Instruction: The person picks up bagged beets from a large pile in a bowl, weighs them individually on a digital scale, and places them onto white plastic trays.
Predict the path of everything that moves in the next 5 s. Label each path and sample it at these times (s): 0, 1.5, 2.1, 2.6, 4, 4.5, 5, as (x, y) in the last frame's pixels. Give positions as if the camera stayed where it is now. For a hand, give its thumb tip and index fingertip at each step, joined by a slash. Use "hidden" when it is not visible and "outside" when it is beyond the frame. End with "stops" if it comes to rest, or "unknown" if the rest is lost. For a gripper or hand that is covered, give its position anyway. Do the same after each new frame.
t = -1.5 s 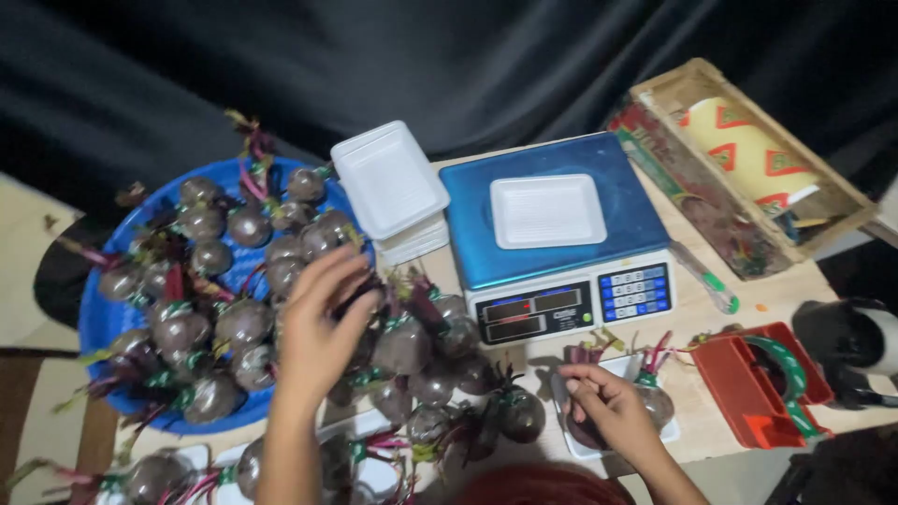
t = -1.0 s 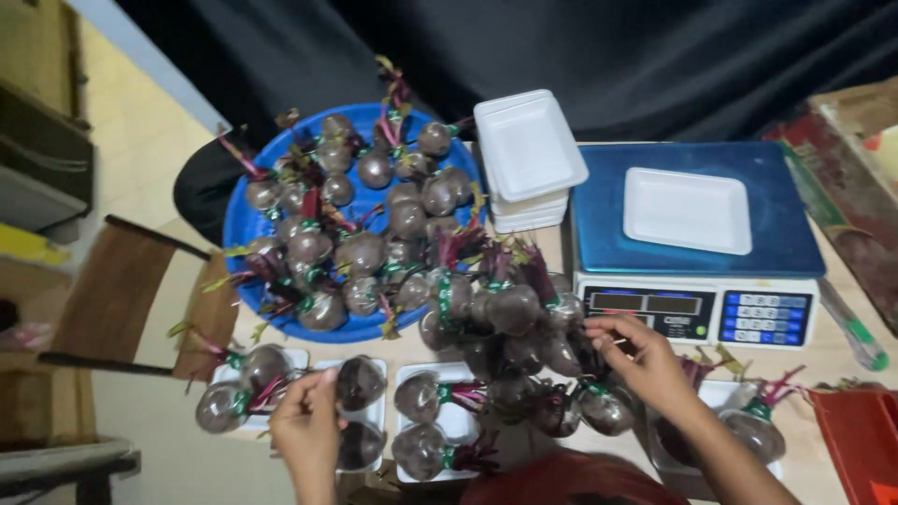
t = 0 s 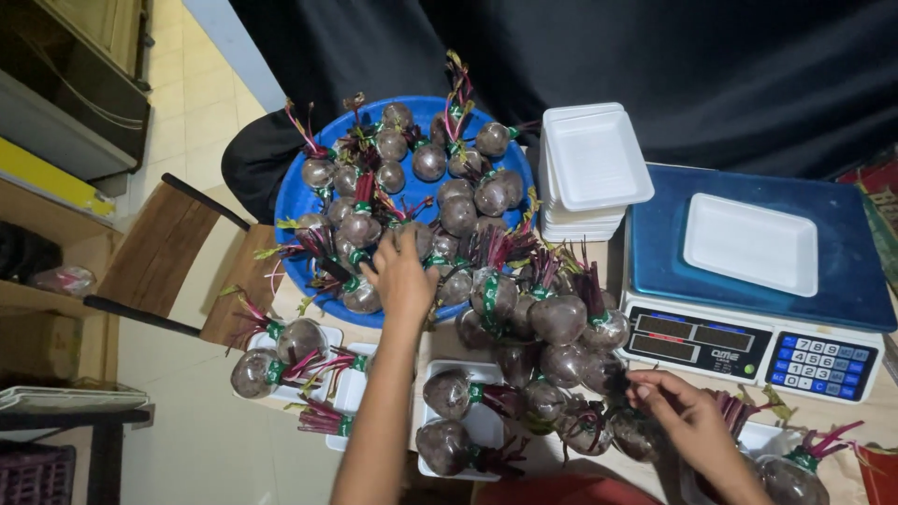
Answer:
wrapped beet with long thin stems: (407, 241) (702, 345) (715, 359) (752, 368) (820, 387) (828, 388) (822, 383)
green utility knife: hidden (845, 348) (865, 356) outside outside (897, 461) hidden
left hand: (434, 271)/(414, 226) (647, 314)/(711, 331) (673, 369)/(672, 326) (698, 359)/(719, 331) (829, 429)/(753, 336) (836, 424)/(753, 332) (823, 421)/(743, 332)
right hand: (644, 393)/(630, 374) (881, 337)/(883, 330) (869, 349)/(896, 397) outside outside outside/(858, 327) (883, 397)/(850, 332)

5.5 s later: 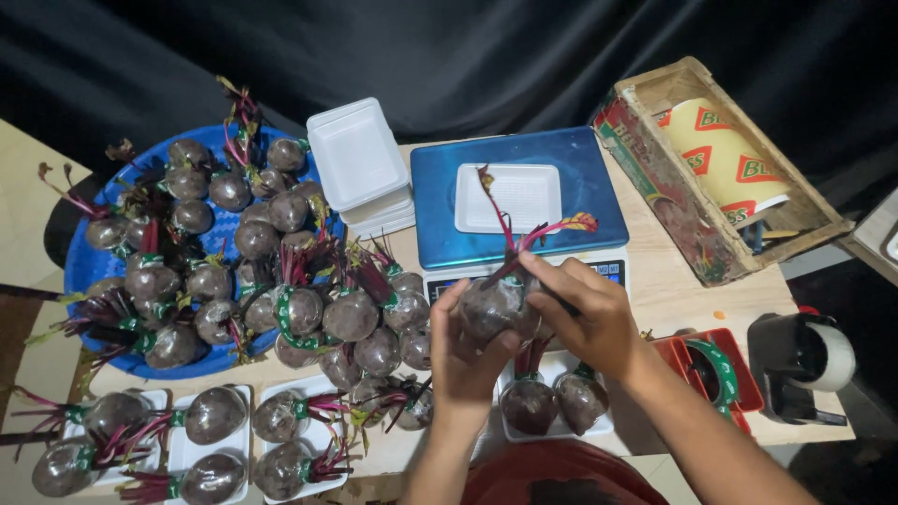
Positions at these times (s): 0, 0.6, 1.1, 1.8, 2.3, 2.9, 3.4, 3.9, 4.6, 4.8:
wrapped beet with long thin stems: (497, 311) (403, 335) (353, 380) (391, 488) (396, 488) (392, 474) (394, 470) (392, 483) (357, 474) (367, 483)
green utility knife: hidden (577, 415) (592, 476) (557, 476) outside outside outside outside (503, 496) (510, 475)
left hand: (511, 336)/(468, 288) (387, 354)/(374, 310) (336, 412)/(330, 360) outside/(369, 463) outside/(382, 434) (366, 496)/(382, 418) (368, 489)/(390, 417) (364, 504)/(387, 428) (309, 460)/(366, 432) (334, 457)/(395, 448)
right hand: (535, 300)/(530, 257) (500, 365)/(484, 356) (501, 436)/(481, 430) (495, 430)/(501, 460) outside/(410, 467) (443, 477)/(418, 434) (430, 482)/(393, 418) (427, 489)/(396, 429) (453, 440)/(448, 446) (465, 422)/(467, 435)

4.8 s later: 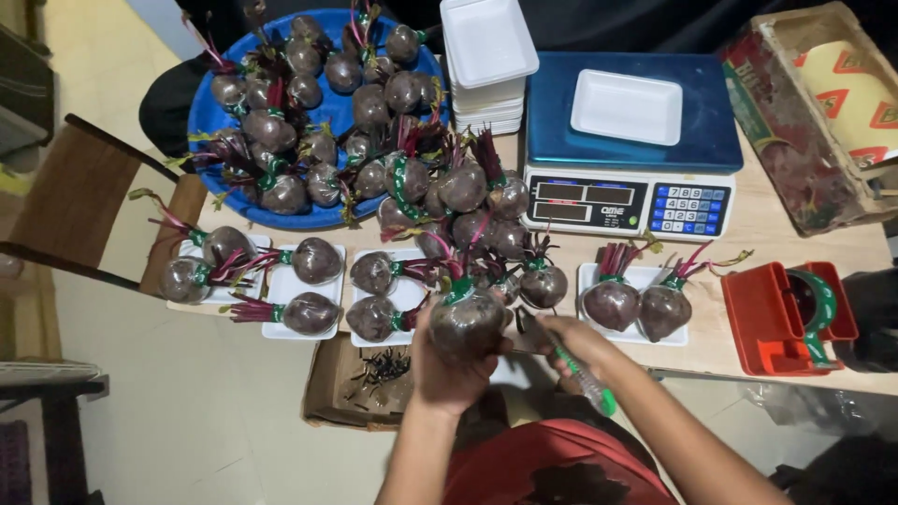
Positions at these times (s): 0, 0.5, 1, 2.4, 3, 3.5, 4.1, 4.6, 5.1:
wrapped beet with long thin stems: (467, 325) (492, 328) (494, 327) (505, 303) (564, 293) (513, 341) (506, 273) (609, 102) (637, 109)
green utility knife: (575, 369) (587, 347) (605, 377) (584, 384) (688, 318) (652, 349) (626, 370) (727, 248) (707, 238)
left hand: (441, 297)/(496, 302) (466, 298)/(519, 307) (460, 300)/(515, 307) (469, 269)/(516, 289) (538, 264)/(559, 265) (484, 329)/(505, 324) (513, 279)/(487, 244) (644, 110)/(587, 85) (663, 127)/(617, 88)
right hand: (540, 316)/(537, 331) (546, 305)/(523, 247) (533, 314)/(518, 250) (537, 319)/(526, 320) (652, 241)/(600, 214) (567, 286)/(548, 249) (554, 323)/(545, 341) (723, 207)/(724, 187) (697, 217)/(708, 200)

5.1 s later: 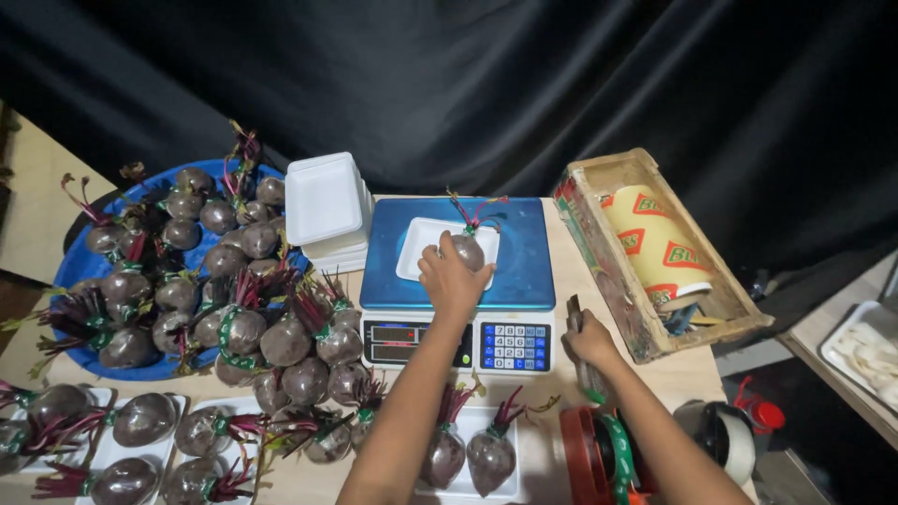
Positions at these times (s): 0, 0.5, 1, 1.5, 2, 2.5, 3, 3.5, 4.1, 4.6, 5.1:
green utility knife: (582, 353) (586, 335) (582, 351) (588, 355) (588, 353) (588, 355) (582, 367) hidden hidden hidden hidden
left hand: (491, 268)/(446, 235) (488, 257)/(454, 236) (496, 263)/(462, 244) (493, 268)/(454, 233) (495, 266)/(458, 236) (504, 265)/(461, 237) (414, 274)/(380, 245) (229, 396)/(209, 380) (74, 387)/(53, 438) (49, 339)/(35, 339) (43, 365)/(38, 348)
right hand: (568, 334)/(582, 315) (576, 298)/(579, 262) (556, 322)/(569, 292) (572, 333)/(580, 305) (572, 332)/(578, 306) (570, 343)/(574, 313) (575, 345)/(580, 311) (570, 317)/(575, 289) (485, 320)/(508, 341) (431, 332)/(444, 303) (437, 322)/(448, 293)

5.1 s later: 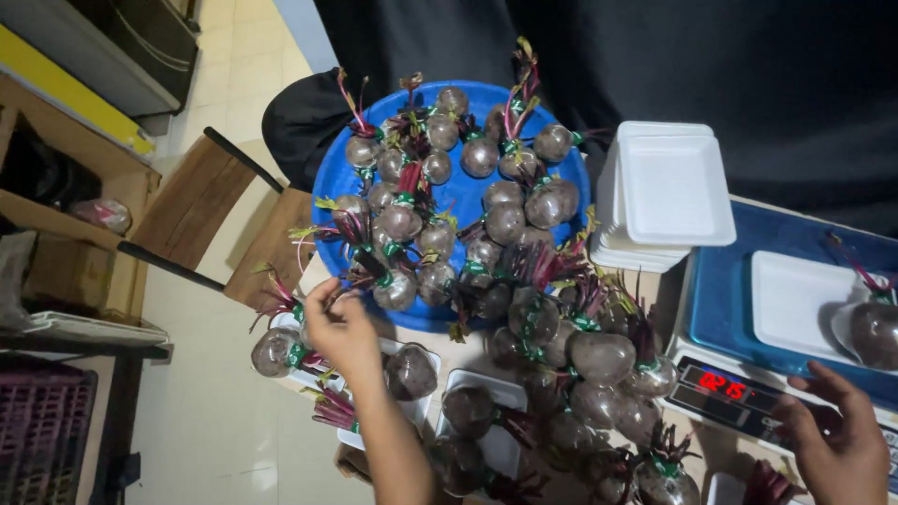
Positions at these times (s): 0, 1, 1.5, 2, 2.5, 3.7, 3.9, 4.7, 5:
wrapped beet with thick red stalks: (397, 223) (433, 197) (459, 198) (455, 205) (455, 205) (455, 205) (455, 205) (455, 205) hidden
small wrapped beet: (505, 222) (505, 222) (505, 222) (505, 222) (502, 219) (495, 186) (495, 186) hidden hidden
wrapped beet with long green tape: (533, 317) (533, 317) (533, 317) (533, 317) (533, 317) (523, 302) (521, 299) (494, 273) (458, 209)
left hand: (337, 304)/(334, 283) (461, 199)/(424, 185) (494, 194)/(463, 183) (448, 222)/(431, 209) (521, 238)/(490, 202) (560, 323)/(517, 285) (570, 336)/(521, 277) (454, 261)/(506, 258) (484, 219)/(443, 189)
right hand: (788, 398)/(813, 365) (684, 369)/(675, 346) (680, 365)/(669, 350) (679, 364)/(669, 346) (678, 369)/(665, 353) (674, 377)/(665, 351) (671, 381)/(663, 355) (692, 406)/(684, 380) (685, 409)/(675, 386)

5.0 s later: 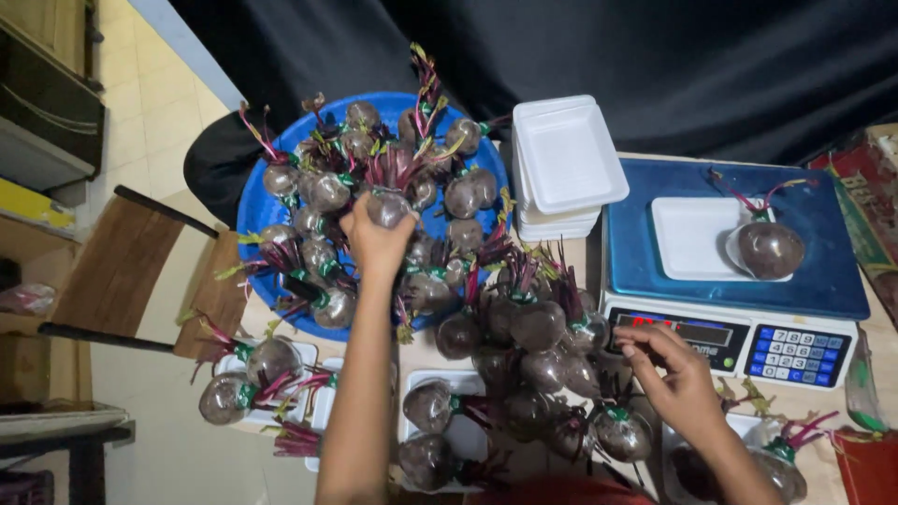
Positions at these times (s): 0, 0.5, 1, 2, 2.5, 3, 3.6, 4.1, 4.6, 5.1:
round wrapped beet: (428, 292) (419, 284) (395, 231) (351, 207) stops
wrapped beet with pink stems: (457, 335) (457, 335) (457, 335) (444, 334) (442, 245) (424, 176) stops
large wrapped beet: (537, 325) (537, 325) (537, 325) (537, 325) (537, 325) (537, 325) (528, 319) (318, 214) (323, 248) (323, 248)
wrapped beet with dark red stalks: (501, 316) (501, 316) (501, 316) (501, 316) (501, 316) (501, 316) (474, 286) (452, 261) (418, 279) (418, 279)
wrapped beet with upright dark stalks: (586, 332) (586, 332) (586, 332) (586, 332) (586, 332) (586, 332) (585, 331) (572, 302) (559, 301) (558, 288)
left hand: (414, 217)/(369, 196) (457, 276)/(420, 235) (424, 245)/(382, 205) (458, 344)/(453, 310) (468, 278)/(427, 222) (435, 199)/(411, 152) (549, 351)/(522, 297) (347, 215)/(301, 210) (512, 331)/(501, 314) (526, 342)/(499, 306)
right hand: (628, 351)/(615, 333) (623, 350)/(611, 331) (629, 349)/(617, 332) (628, 349)/(617, 331) (625, 345)/(613, 333) (635, 344)/(623, 331) (577, 353)/(590, 301) (460, 264)/(469, 250) (551, 326)/(566, 271) (552, 314)/(577, 278)

